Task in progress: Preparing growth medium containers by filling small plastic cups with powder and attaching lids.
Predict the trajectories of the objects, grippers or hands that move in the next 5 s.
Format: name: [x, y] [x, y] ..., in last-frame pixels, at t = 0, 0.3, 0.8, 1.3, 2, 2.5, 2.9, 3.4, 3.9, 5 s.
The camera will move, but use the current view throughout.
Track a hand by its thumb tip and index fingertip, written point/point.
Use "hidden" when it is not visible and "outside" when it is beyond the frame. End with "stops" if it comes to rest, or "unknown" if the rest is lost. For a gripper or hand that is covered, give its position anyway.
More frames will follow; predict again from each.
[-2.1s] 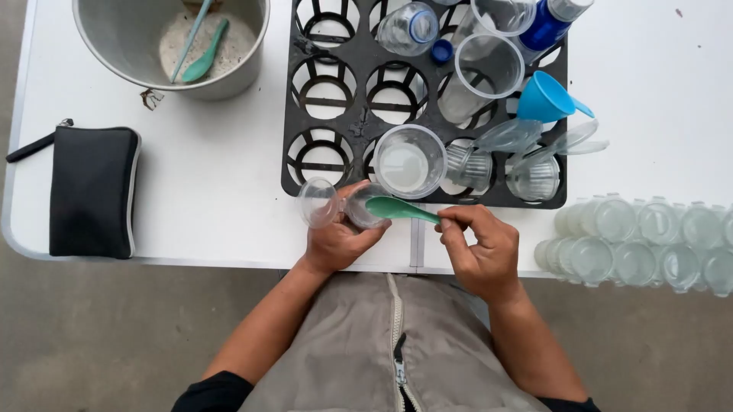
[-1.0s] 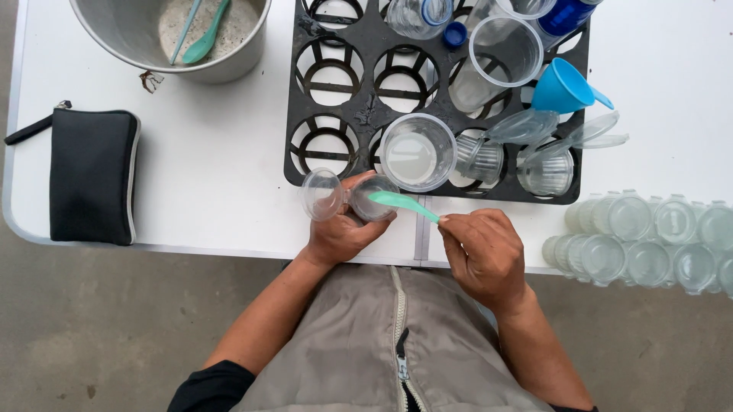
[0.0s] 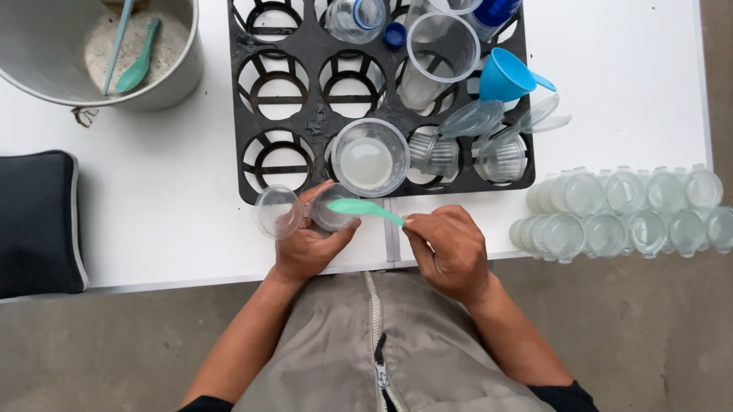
green plastic spoon: [363, 208] [362, 210] [370, 208] [371, 172] [371, 169] [382, 179] [369, 196] [361, 210] [359, 214] [367, 221]
small clear cup with hinged lid: [333, 208] [332, 210] [330, 210] [332, 211] [332, 211] [332, 210] [330, 209] [331, 210] [330, 209] [327, 230]
left hand: [356, 221]/[324, 182] [355, 221]/[322, 181] [350, 225]/[318, 184] [347, 224]/[319, 185] [346, 226]/[318, 184] [348, 225]/[318, 184] [347, 223]/[317, 182] [348, 223]/[321, 184] [351, 222]/[324, 186] [345, 244]/[327, 222]
right hand: [407, 224]/[402, 222] [404, 227]/[400, 225] [413, 228]/[412, 226] [420, 171]/[414, 172] [420, 159]/[411, 157] [435, 168]/[431, 164] [421, 190]/[415, 187] [398, 223]/[393, 223] [401, 230]/[395, 232] [407, 244]/[404, 244]

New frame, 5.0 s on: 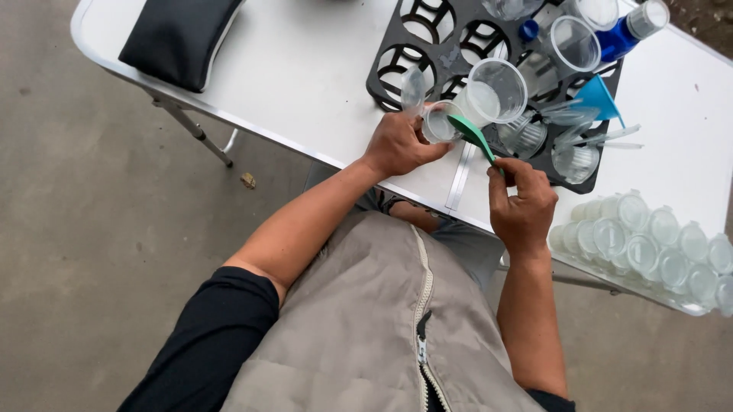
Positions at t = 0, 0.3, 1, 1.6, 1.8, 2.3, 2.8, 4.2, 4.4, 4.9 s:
green plastic spoon: [472, 135] [472, 133] [481, 130] [511, 103] [502, 98] [494, 92] [499, 95] [486, 116] [485, 117] [500, 153]
left hand: [454, 138]/[442, 118] [450, 141]/[441, 111] [461, 138]/[444, 130] [453, 141]/[444, 112] [453, 142]/[445, 107] [454, 138]/[448, 99] stops
right hand: [496, 169]/[497, 165] [497, 167]/[499, 163] [505, 165]/[508, 160] [558, 119]/[554, 117] [549, 104]/[543, 101] [534, 99]/[527, 96] [545, 100]/[538, 96] [511, 145]/[513, 142] [508, 147]/[514, 142] [530, 176]/[536, 174]

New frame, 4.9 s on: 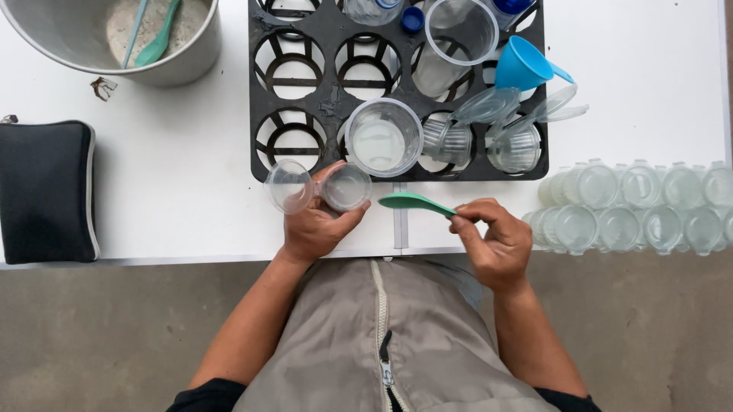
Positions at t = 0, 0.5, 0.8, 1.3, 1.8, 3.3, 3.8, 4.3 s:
green plastic spoon: [415, 203] [403, 196] [413, 188] [430, 185] stops
small clear cup with hinged lid: [345, 189] [344, 191] [353, 206] [387, 228] [402, 222] [398, 228] stops
left hand: [366, 203]/[336, 161] [368, 206]/[339, 167] [372, 223]/[348, 178] [398, 248]/[387, 201] [355, 230]/[362, 201] [386, 223]/[385, 217] [385, 215]/[386, 217] [389, 215]/[387, 220]
right hand: [456, 217]/[459, 215] [443, 200]/[442, 200] [446, 196]/[448, 193] [410, 225]/[403, 215] [423, 216]/[418, 208] [413, 221]/[409, 216] [415, 217]/[409, 219] [404, 216]/[417, 216]

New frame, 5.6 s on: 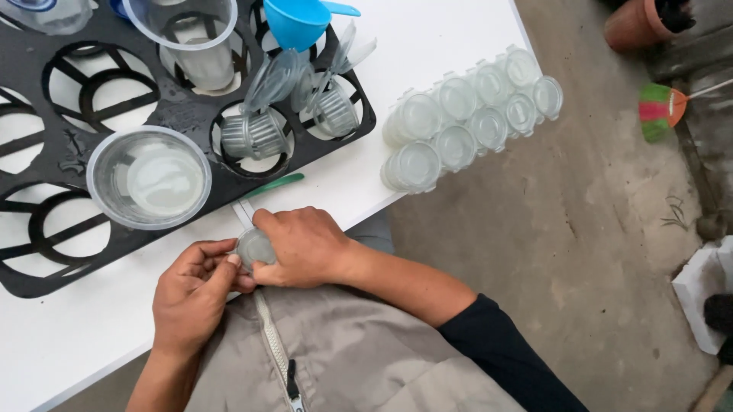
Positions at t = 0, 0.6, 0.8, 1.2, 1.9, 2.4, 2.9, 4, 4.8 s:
small clear cup with hinged lid: [257, 250] [257, 251] [257, 249] [254, 247] [259, 249] [257, 252] [266, 258] [565, 89] hidden
left hand: [234, 258]/[236, 248] [232, 258]/[237, 246] [232, 257]/[238, 246] [233, 258]/[238, 246] [231, 255]/[236, 242] [229, 257]/[235, 242] [237, 266]/[241, 253] [217, 263]/[220, 244] [218, 261]/[218, 243]
right hand: [253, 265]/[271, 232] [270, 238]/[267, 230] [273, 253]/[260, 226] [247, 250]/[272, 230] [259, 263]/[256, 225] [269, 230]/[262, 228] [291, 249]/[276, 234] [589, 67]/[557, 71] [528, 41]/[518, 25]

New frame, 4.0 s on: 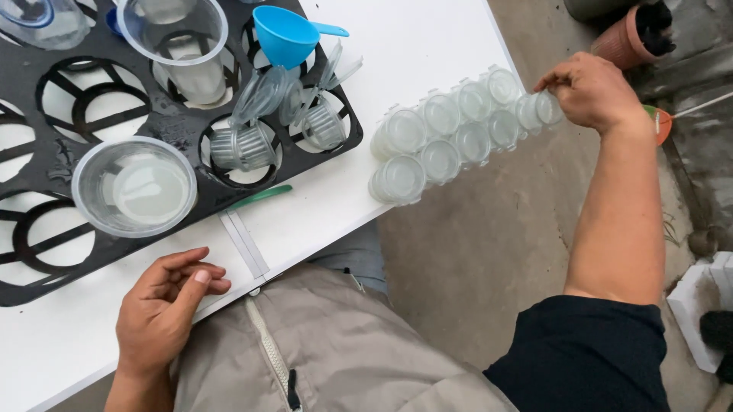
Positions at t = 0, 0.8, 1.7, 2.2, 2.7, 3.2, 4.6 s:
small clear cup with hinged lid: [244, 148] [244, 148] [248, 149] [261, 152] [231, 277] [249, 288] [255, 294]
small clear cup with hinged lid: hidden hidden [252, 149] [261, 152] [239, 275] [256, 286] [265, 293]
left hand: [202, 274]/[206, 256] [202, 273]/[204, 255] [198, 284]/[200, 259] [210, 285]/[209, 261] [238, 300]/[221, 259] [251, 315]/[233, 272] [250, 316]/[237, 279]
right hand: [566, 89]/[536, 92] [504, 64]/[494, 49] [262, 154]/[272, 153] [266, 167]/[271, 171] [233, 315]/[229, 298] [257, 323]/[250, 272] [273, 320]/[256, 276]

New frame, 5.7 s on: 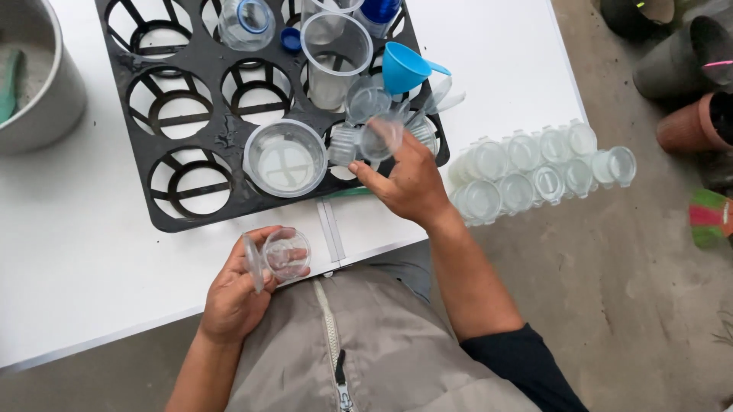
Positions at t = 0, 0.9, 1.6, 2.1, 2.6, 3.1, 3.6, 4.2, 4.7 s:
green plastic spoon: [349, 192] [342, 195] [397, 212] [365, 159] [305, 143] [294, 156] [287, 159] [307, 141] [271, 131]
small clear cup with hinged lid: [285, 253] [275, 247] [270, 246] [237, 224] [205, 166] [208, 159] [212, 158] [216, 161] [216, 163]
small clear cup with hinged lid: [349, 145] [345, 213] stops
left hand: [267, 272]/[279, 233] [272, 275]/[268, 220] [285, 272]/[265, 217] [266, 252]/[220, 202] [255, 191]/[171, 144] [258, 178]/[172, 134] [259, 180]/[177, 131] [258, 183]/[183, 132] [257, 184]/[184, 132]
right hand: [354, 167]/[369, 124] [364, 201]/[372, 206] [430, 224]/[430, 225] [413, 178]/[418, 172] [353, 131]/[342, 125] [330, 121]/[318, 120] [315, 128]/[306, 131] [353, 115]/[344, 114] [325, 102]/[315, 101]

